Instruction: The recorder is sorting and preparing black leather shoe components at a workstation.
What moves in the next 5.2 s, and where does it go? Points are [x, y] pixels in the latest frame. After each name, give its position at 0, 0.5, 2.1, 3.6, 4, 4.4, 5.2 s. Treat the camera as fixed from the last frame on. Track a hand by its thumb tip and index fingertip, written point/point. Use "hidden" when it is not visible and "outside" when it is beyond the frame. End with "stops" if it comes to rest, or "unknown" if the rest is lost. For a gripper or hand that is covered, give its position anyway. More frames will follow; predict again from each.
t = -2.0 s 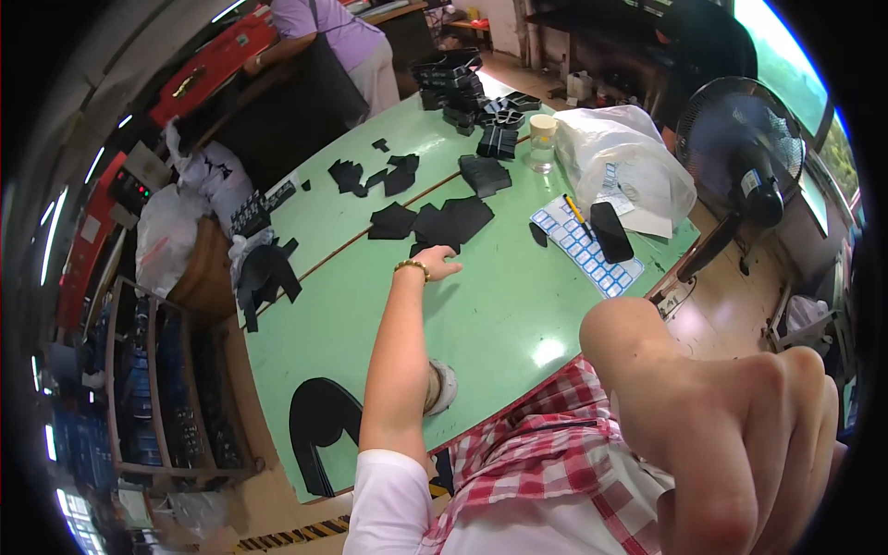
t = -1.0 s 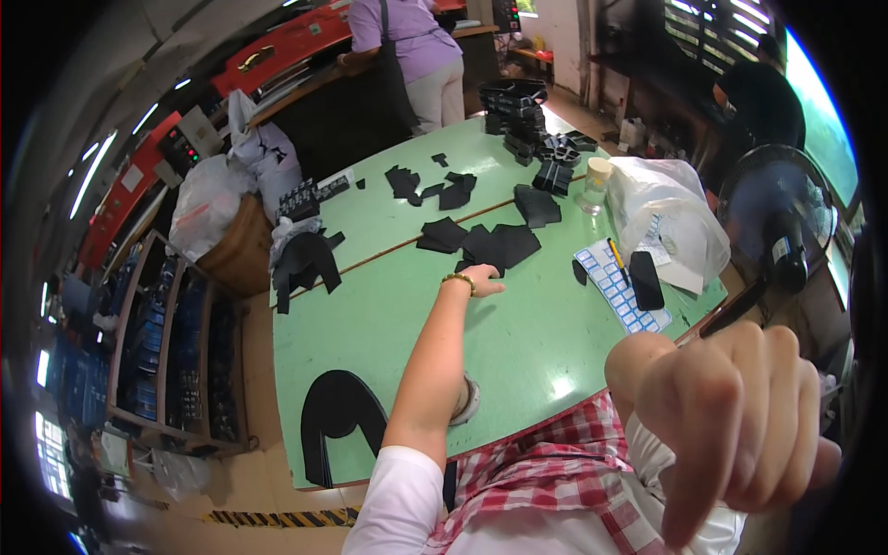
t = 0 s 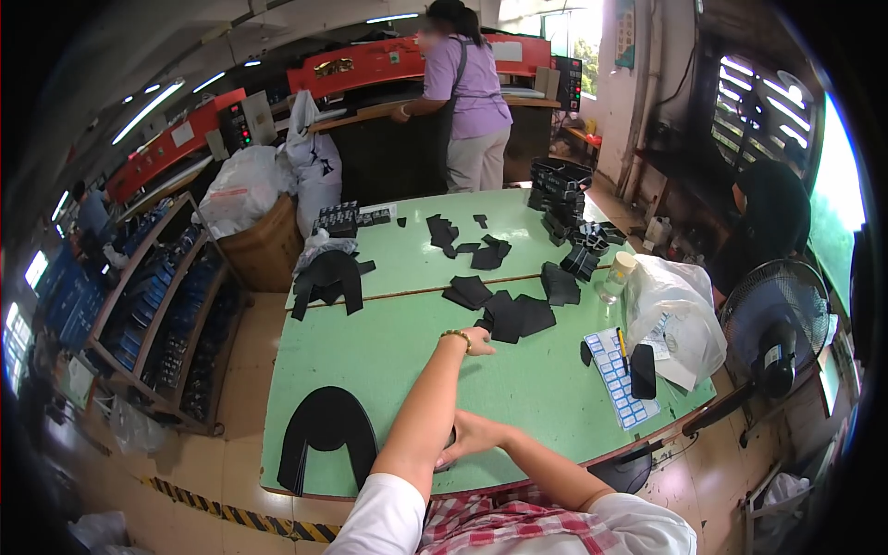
left hand: [492, 356]/[486, 343] [496, 345]/[488, 332] [469, 385]/[466, 374] [484, 352]/[478, 339] [482, 350]/[475, 337] [490, 354]/[484, 337] [487, 356]/[479, 341]
right hand: [437, 466]/[418, 416] [439, 466]/[418, 417] [420, 540]/[395, 527] [425, 457]/[410, 410] stops

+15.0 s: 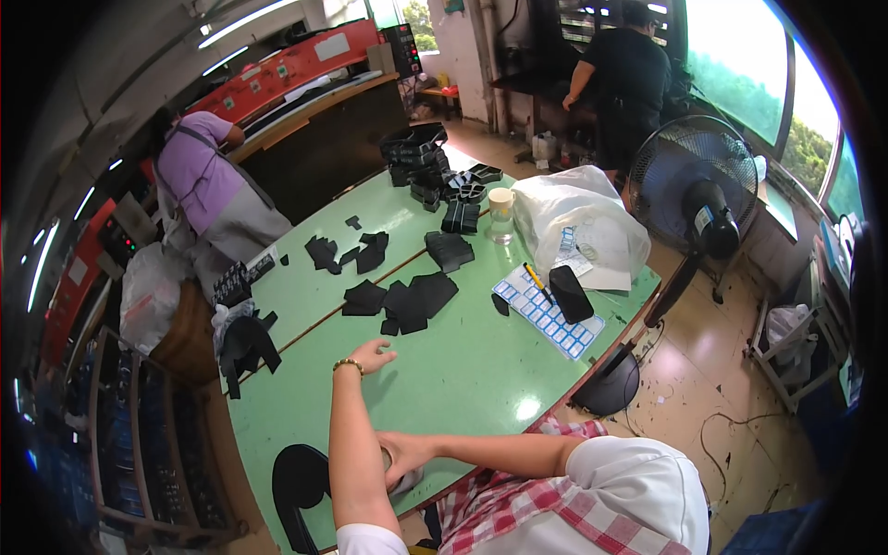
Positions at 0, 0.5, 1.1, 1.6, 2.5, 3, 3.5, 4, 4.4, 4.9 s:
gray cylindrical metal weight: [395, 466] [394, 463] [402, 465] [401, 464] [400, 464] [399, 464] [399, 464] [400, 464] [397, 471] [375, 467]

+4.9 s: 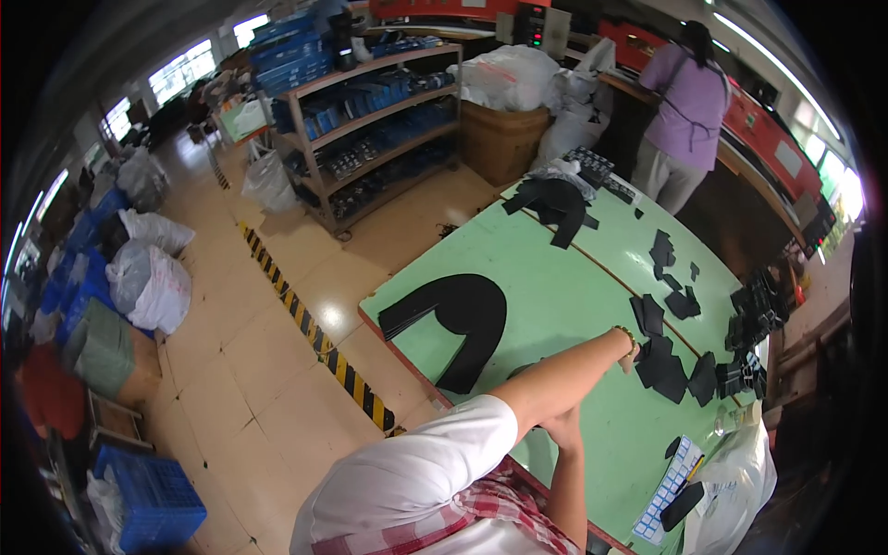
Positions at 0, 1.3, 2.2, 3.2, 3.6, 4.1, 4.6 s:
gray cylindrical metal weight: [527, 390] [533, 414] stops

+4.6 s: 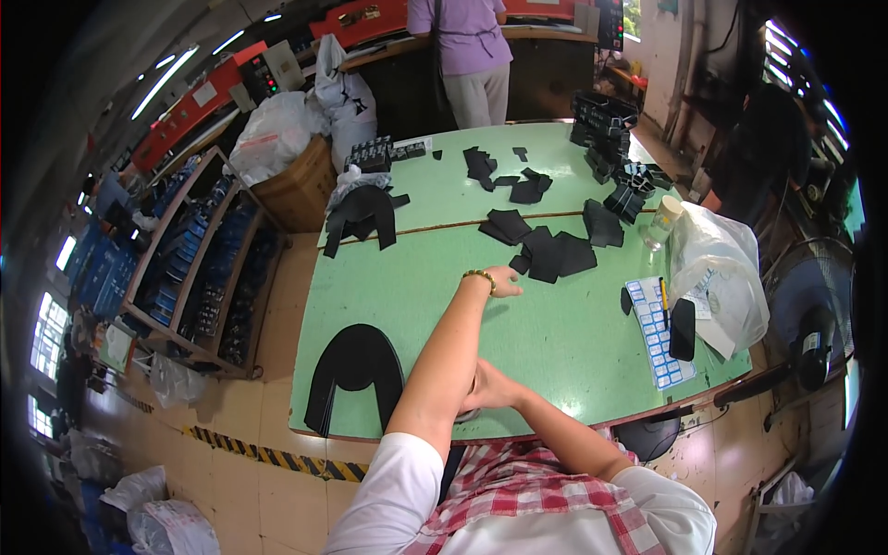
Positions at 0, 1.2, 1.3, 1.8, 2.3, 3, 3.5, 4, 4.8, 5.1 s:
gray cylindrical metal weight: [468, 395] [465, 395] [465, 395] [466, 395] [467, 397] [469, 400] [466, 398] [461, 394] [465, 391] [460, 379]
left hand: [519, 295]/[512, 281] [519, 296]/[512, 281] [518, 297]/[512, 281] [517, 296]/[510, 282] [525, 295]/[517, 281] [522, 297]/[515, 282] [518, 298]/[510, 283] [509, 293]/[502, 278] [527, 243]/[526, 226] [468, 241]/[463, 222]

